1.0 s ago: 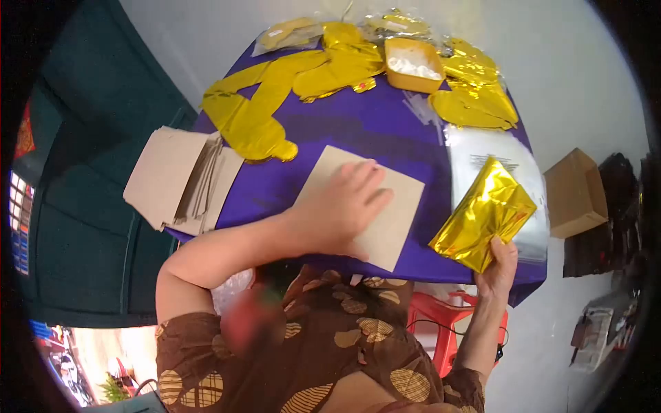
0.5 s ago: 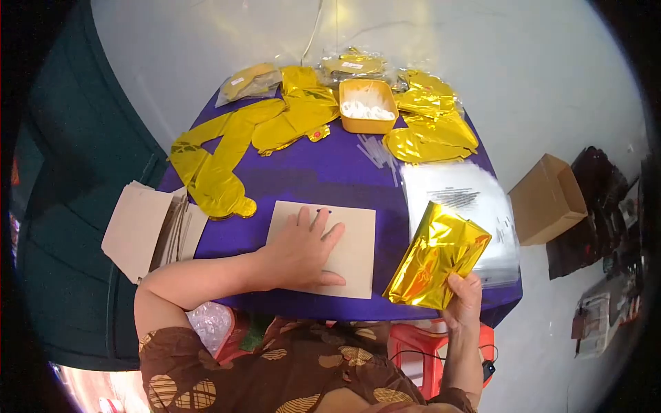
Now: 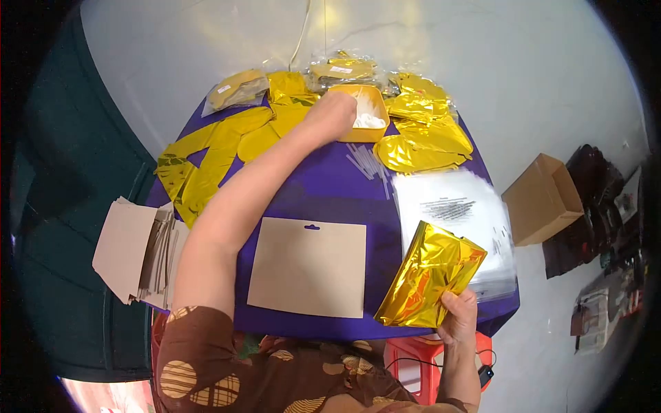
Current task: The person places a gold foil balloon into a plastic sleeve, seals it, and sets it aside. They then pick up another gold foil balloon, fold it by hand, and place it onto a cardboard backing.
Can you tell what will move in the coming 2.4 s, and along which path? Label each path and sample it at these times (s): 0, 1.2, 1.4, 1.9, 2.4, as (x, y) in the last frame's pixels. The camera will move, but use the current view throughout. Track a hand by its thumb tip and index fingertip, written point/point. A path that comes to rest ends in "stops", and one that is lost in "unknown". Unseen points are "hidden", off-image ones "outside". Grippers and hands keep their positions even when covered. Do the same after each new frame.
folded gold foil balloon: (431, 276) (430, 275) (433, 271) (388, 287) (310, 266)
small white ribbon coil: hidden (369, 93) (360, 112) (302, 265) hidden
left hand: (354, 116)/(347, 117) (366, 94)/(362, 93) (353, 111)/(351, 110) (291, 261)/(297, 248) (247, 291)/(237, 256)
right hand: (446, 295)/(439, 279) (444, 294)/(437, 281) (446, 291)/(440, 272) (412, 288)/(399, 273) (321, 250)/(316, 252)

